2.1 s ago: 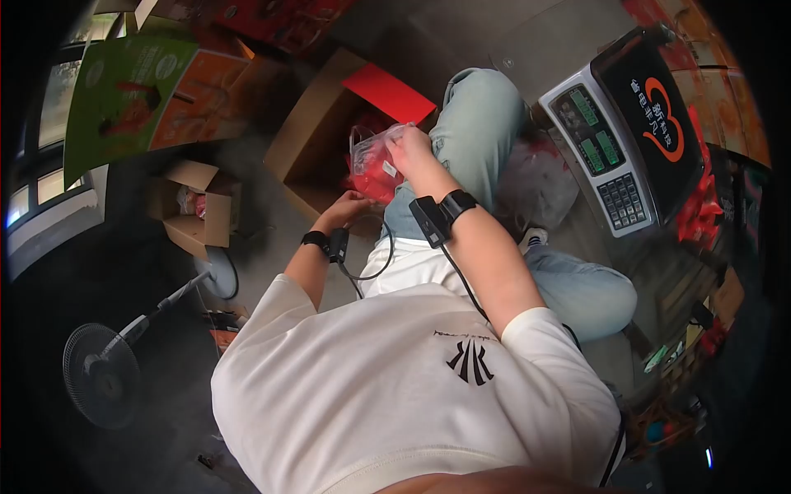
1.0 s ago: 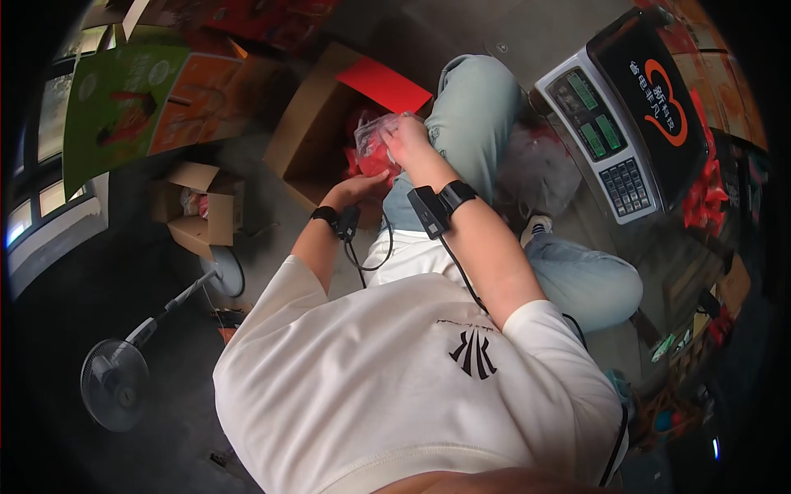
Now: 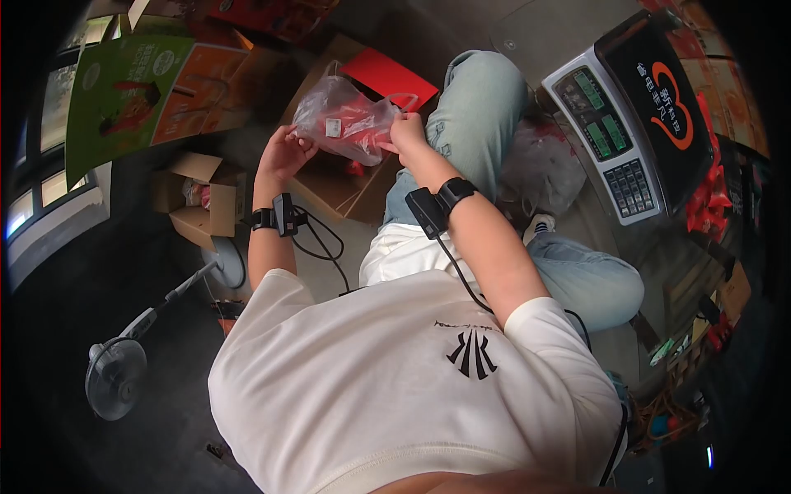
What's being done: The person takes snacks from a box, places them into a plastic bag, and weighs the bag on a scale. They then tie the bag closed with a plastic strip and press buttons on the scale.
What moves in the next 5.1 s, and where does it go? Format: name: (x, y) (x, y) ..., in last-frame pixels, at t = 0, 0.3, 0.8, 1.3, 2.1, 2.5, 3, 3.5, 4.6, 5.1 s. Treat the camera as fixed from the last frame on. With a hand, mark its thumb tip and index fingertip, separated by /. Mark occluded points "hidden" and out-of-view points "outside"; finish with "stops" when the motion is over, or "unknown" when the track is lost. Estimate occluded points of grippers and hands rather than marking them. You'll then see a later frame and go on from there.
clear plastic bag: (342, 121) (344, 132) (340, 127) (318, 144) (341, 112) (359, 111) (516, 154) (588, 173) (671, 193) (646, 176)
bunch of red snack packets: (358, 131) (374, 125) (374, 125) (374, 125) (374, 125) (374, 125) (374, 125) (374, 125) hidden hidden
left hand: (294, 125)/(291, 135) (301, 124)/(302, 128) (309, 122)/(308, 130) (285, 128)/(286, 133) (301, 117)/(300, 130) (314, 86)/(308, 91) (484, 178)/(468, 183) outside (643, 295)/(659, 241) (646, 103)/(629, 107)
right hand: (397, 114)/(395, 116) (372, 129)/(389, 125) (361, 180)/(375, 146) (345, 164)/(347, 157) (360, 125)/(377, 120) (406, 97)/(398, 108) (537, 108)/(517, 92) (651, 194)/(651, 180) (714, 177)/(706, 155) (707, 179)/(691, 167)

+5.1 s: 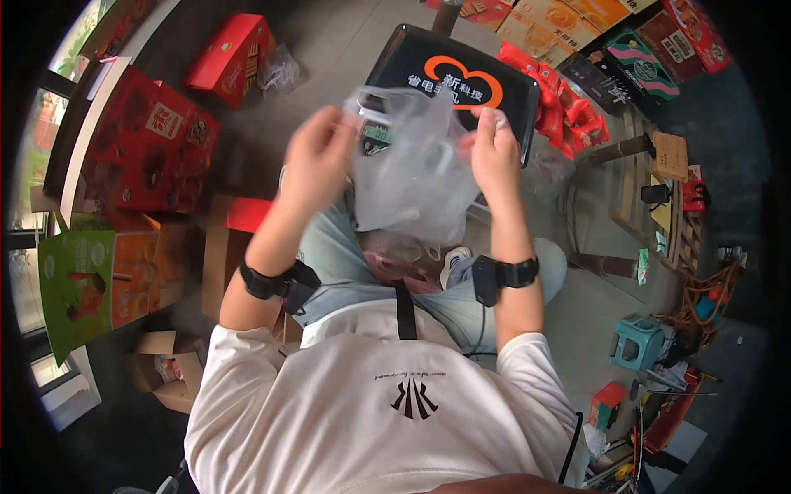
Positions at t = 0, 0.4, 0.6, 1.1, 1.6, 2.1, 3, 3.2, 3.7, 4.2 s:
clear plastic bag: (414, 167) (479, 112) (472, 81) (487, 80) (492, 87) (505, 111) (536, 110) (540, 105) (509, 85) (524, 92)
handful of red snack packets: hidden hidden hidden (573, 129) (573, 129) (568, 132) (645, 161) (544, 156) (518, 84) (518, 84)
handful of red snack packets: hidden hidden hidden hidden hidden hidden hidden hidden (597, 140) (573, 135)
left hand: (355, 124)/(352, 137) (370, 122)/(371, 109) (386, 136)/(383, 123) (428, 133)/(426, 140) (428, 138)/(431, 143) (419, 147)/(421, 152) (446, 140)/(457, 137) (436, 136)/(444, 120) (441, 146)/(450, 146) (464, 151)/(466, 160)
right hand: (483, 111)/(472, 117) (572, 184)/(581, 175) (529, 150)/(534, 139) (554, 142)/(556, 138) (536, 134)/(551, 129) (537, 144)/(546, 138) (607, 172)/(637, 164) (515, 191)/(531, 142) (554, 116)/(548, 112) (551, 152)/(564, 145)

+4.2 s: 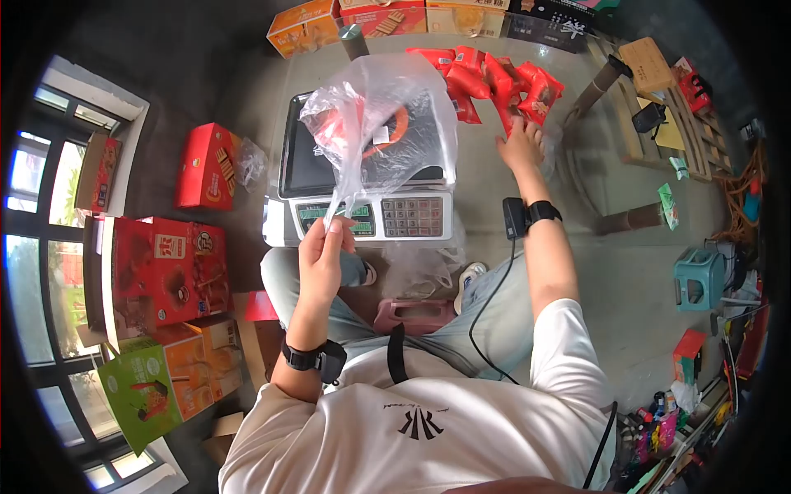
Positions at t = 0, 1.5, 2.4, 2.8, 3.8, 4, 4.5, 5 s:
clear plastic bag: (381, 120) (367, 123) (362, 123) (366, 139) (358, 151) (345, 145) (346, 164) (353, 164)
handful of red snack packets: (513, 109) (426, 174) (380, 150) (374, 164) (374, 164) (374, 164) hidden hidden
handful of red snack packets: (467, 84) (467, 84) (467, 84) (466, 89) (446, 116) (370, 175) (378, 147) (380, 139)
left hand: (338, 223)/(353, 226) (327, 220)/(344, 223) (324, 226)/(333, 222) (300, 224)/(311, 218) (314, 228)/(325, 225) (302, 222)/(315, 216) (329, 228)/(340, 220) (306, 225)/(315, 223)
right hand: (500, 139)/(511, 123) (416, 198)/(415, 146) (385, 160)/(386, 139) (466, 107)/(475, 97) (452, 159)/(477, 138) (402, 191)/(410, 174) (387, 188)/(385, 152) (414, 197)/(398, 156)

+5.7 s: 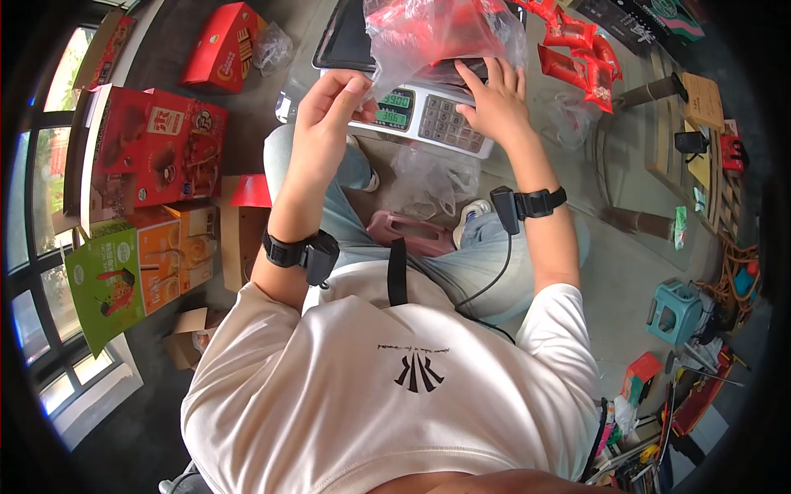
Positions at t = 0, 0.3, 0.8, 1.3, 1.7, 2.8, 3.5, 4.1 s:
clear plastic bag: (439, 35) (442, 34) (447, 33) (446, 33) (444, 29) (440, 17) (437, 20) (410, 15)
red snack packet: (599, 85) (599, 85) (599, 85) (598, 80) (598, 76) (597, 85) (613, 59) (426, 45)
left hand: (357, 84)/(368, 87) (359, 84)/(371, 86) (357, 75)/(369, 79) (390, 103)/(392, 88) (381, 108)/(374, 103) (384, 52)/outside (388, 59)/(362, 2) (354, 52)/(372, 44)
right hand: (465, 104)/(459, 62) (465, 105)/(458, 64) (464, 104)/(461, 60) (567, 48)/(575, 41) (574, 88)/(599, 81) (595, 96)/(609, 93) (611, 65)/(612, 67) (468, 45)/(477, 51)

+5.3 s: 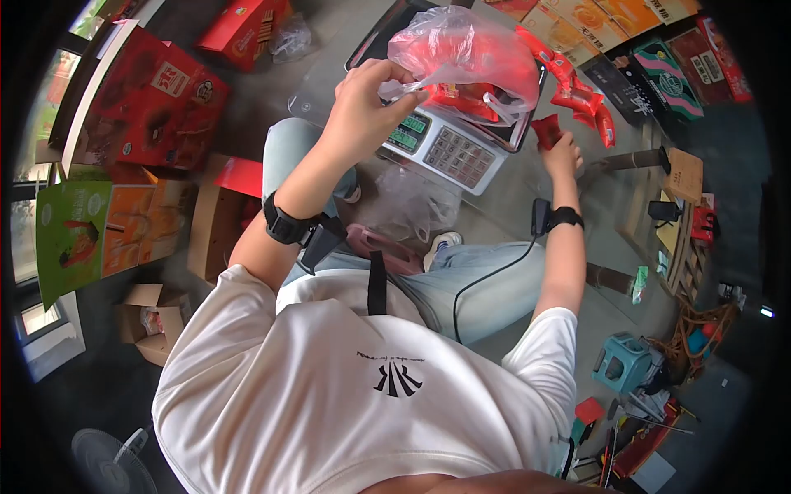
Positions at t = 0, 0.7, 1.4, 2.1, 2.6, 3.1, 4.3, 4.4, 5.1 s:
clear plastic bag: (463, 62) (441, 50) (460, 66) (474, 69) (486, 72) (459, 66) (459, 66) (463, 65) (474, 65)
red snack packet: (548, 131) (477, 82) (471, 58) hidden hidden hidden hidden hidden hidden
left hand: (416, 96)/(404, 79) (399, 82)/(391, 76) (407, 75)/(393, 73) unknown
right hand: (542, 146)/(562, 132) (468, 69)/(495, 60) (533, 131)/(561, 125) unknown

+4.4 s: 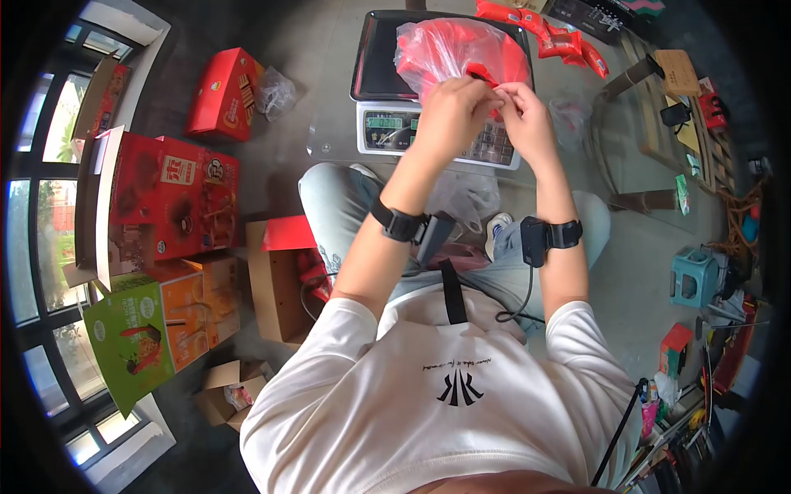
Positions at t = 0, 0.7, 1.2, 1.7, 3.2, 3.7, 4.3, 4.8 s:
clear plastic bag: (460, 57) (469, 52) (459, 56) (457, 56) (464, 50) (450, 115) (379, 185) (291, 305)
left hand: (495, 104)/(490, 97) (486, 85)/(478, 80) (393, 50)/(385, 53) (313, 75)/(322, 85) (458, 79)/(455, 59) (431, 107)/(436, 89) (318, 181)/(316, 172) (273, 285)/(286, 266)
right hand: (499, 95)/(493, 94) (487, 101)/(494, 97) (527, 94)/(527, 83) (577, 103)/(583, 94) (577, 131)/(574, 139) (490, 156)/(502, 116) (418, 149)/(429, 143) (209, 317)/(214, 306)

